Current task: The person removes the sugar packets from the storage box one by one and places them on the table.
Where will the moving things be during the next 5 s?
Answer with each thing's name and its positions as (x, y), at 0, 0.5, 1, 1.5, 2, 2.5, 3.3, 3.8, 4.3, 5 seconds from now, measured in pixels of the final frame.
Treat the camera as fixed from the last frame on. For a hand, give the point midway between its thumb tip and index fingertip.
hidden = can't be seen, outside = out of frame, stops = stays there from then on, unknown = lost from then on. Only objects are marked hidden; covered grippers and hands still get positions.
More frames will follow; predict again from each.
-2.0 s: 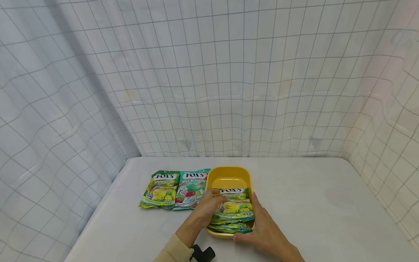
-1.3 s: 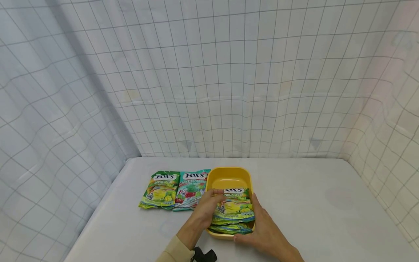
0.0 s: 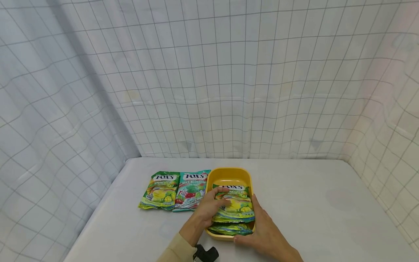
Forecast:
green Fox's candy packet: (234, 204) (233, 203) (230, 199) (222, 199) (210, 201) (201, 203) (189, 206) (179, 210) (179, 217) (185, 226)
left hand: (225, 195) (225, 198) (221, 196) (213, 195) (200, 196) (193, 197) (181, 201) (172, 204) (171, 210) (178, 221)

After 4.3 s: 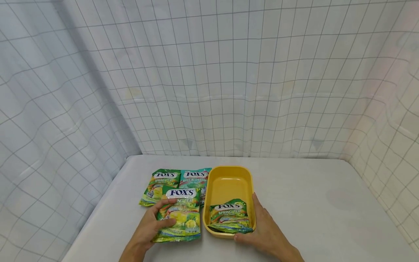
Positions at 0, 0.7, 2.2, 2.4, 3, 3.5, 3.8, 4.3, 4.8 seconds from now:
green Fox's candy packet: (179, 215) (185, 224) (188, 227) stops
left hand: (171, 208) (178, 218) (179, 224) (176, 220) (176, 206) (181, 198) (185, 193) (191, 188) (198, 186)

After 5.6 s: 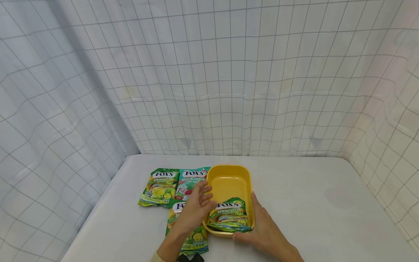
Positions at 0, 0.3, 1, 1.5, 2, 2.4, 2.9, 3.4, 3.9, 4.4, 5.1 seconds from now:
green Fox's candy packet: (228, 215) (228, 215) (230, 215) (231, 213) (232, 213) (232, 212) (233, 211) (233, 210) (233, 210) (233, 210) (234, 207)
left hand: (206, 190) (208, 193) (216, 199) (217, 197) (218, 200) (221, 201) (218, 198) stops

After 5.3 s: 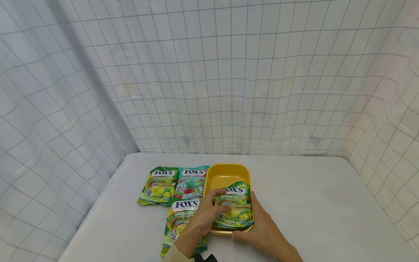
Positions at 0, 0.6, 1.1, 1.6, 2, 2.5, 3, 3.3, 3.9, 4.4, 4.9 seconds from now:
green Fox's candy packet: (233, 205) (233, 206) (231, 203) (225, 199) (218, 197) (210, 197) (201, 196) (196, 197) (186, 200) (173, 205) (164, 208)
left hand: (223, 198) (224, 199) (222, 199) (214, 194) (207, 193) (199, 192) (190, 192) (186, 192) (175, 194) (162, 200) (154, 203)

